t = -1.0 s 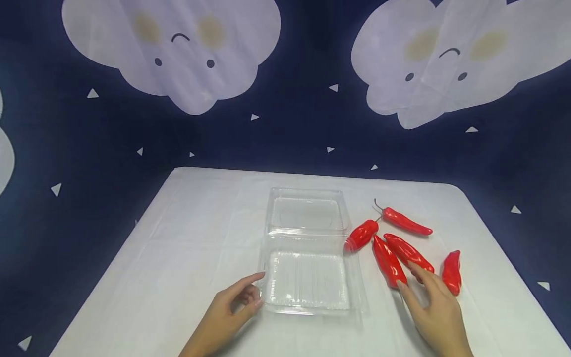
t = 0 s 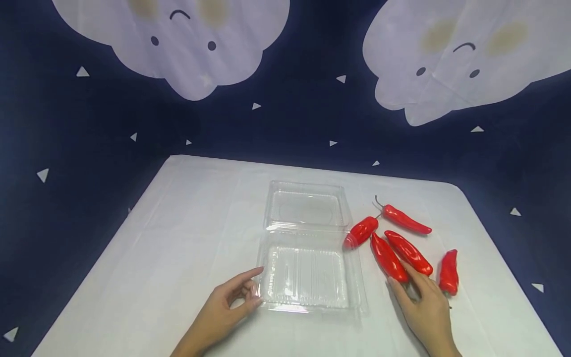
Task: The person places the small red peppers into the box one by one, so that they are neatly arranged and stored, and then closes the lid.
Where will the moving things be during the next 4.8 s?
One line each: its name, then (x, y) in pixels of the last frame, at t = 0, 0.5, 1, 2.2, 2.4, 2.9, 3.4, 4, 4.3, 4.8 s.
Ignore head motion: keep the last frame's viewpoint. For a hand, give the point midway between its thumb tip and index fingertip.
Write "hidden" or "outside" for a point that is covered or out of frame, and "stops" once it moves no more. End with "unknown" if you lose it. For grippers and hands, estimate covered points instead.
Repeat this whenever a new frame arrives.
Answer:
red chili pepper: (389, 258) (397, 254) (367, 239) (293, 261) stops
right hand: (396, 272) (410, 268) (381, 252) (312, 266) (313, 265) (331, 251) (427, 255) (453, 282) (452, 281) (475, 278)

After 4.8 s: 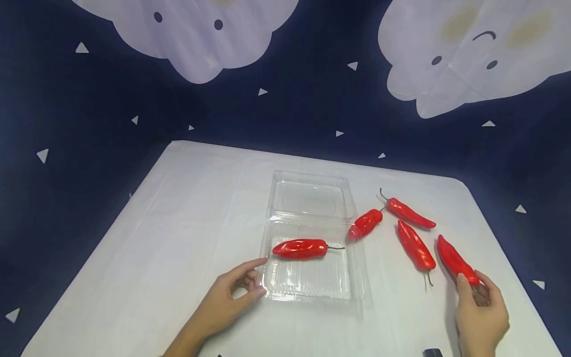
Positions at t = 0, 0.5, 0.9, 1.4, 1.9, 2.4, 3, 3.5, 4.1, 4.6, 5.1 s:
red chili pepper: (456, 261) (454, 254) (434, 237) (382, 229) (347, 241) (330, 252) (306, 266) (302, 267) stops
right hand: (477, 274) (474, 268) (453, 251) (400, 240) (367, 248) (351, 257) (326, 270) (322, 272) (322, 270) (349, 249) (422, 233)

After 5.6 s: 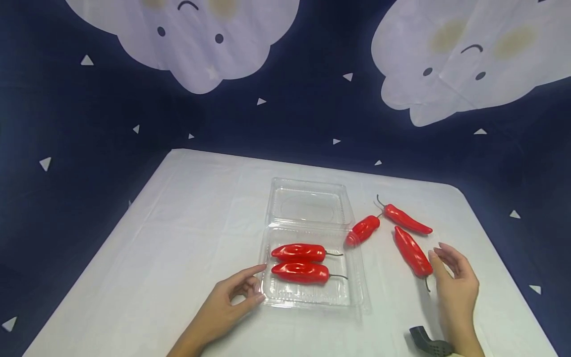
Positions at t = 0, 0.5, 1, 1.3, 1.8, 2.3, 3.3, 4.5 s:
red chili pepper: (412, 252) (412, 251) (418, 248) (419, 246) (406, 245) (389, 243) (317, 261) (301, 290)
right hand: (439, 248) (417, 256) (426, 254) (427, 252) (413, 250) (395, 248) (327, 266) (311, 290)

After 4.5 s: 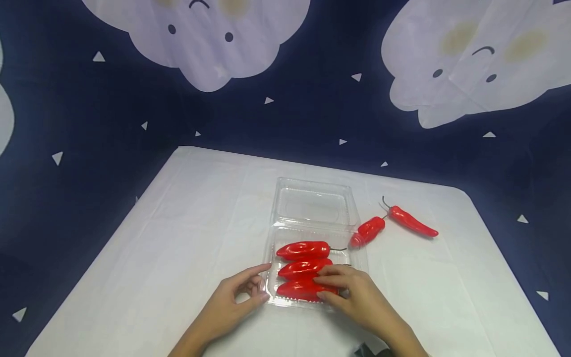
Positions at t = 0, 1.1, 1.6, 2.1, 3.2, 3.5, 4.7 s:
red chili pepper: (368, 232) (368, 232) (368, 232) (366, 232) (363, 242) (367, 239) (388, 238)
right hand: (315, 290) (392, 248) (392, 234) (379, 226) (380, 245) (384, 244) (410, 245)

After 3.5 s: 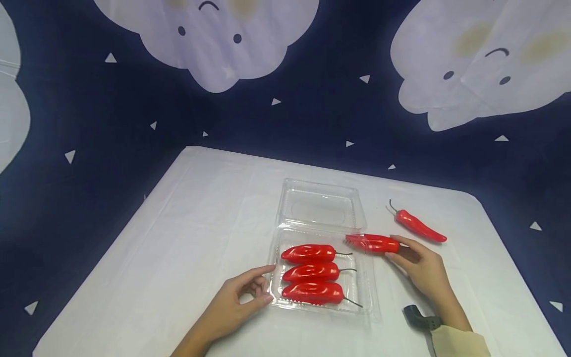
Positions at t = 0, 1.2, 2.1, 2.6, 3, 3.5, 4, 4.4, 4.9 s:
red chili pepper: (373, 243) (395, 243) (345, 245) (317, 254) (308, 258) stops
right hand: (391, 248) (417, 250) (368, 248) (342, 255) (329, 259) (339, 258) (388, 242) (451, 235) (447, 236)

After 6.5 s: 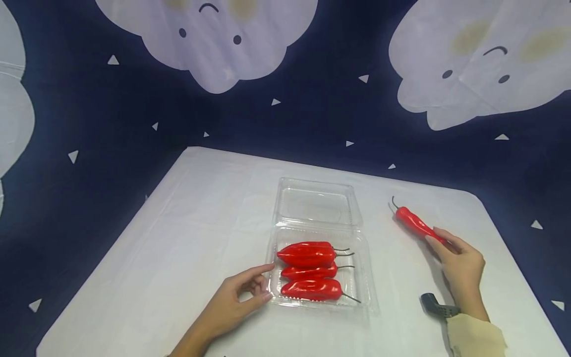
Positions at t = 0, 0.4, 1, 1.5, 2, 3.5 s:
slender red chili pepper: (418, 225) (415, 220) (407, 221) (371, 235) (335, 257) (320, 275)
right hand: (434, 234) (433, 232) (428, 233) (395, 247) (361, 268) (372, 265)

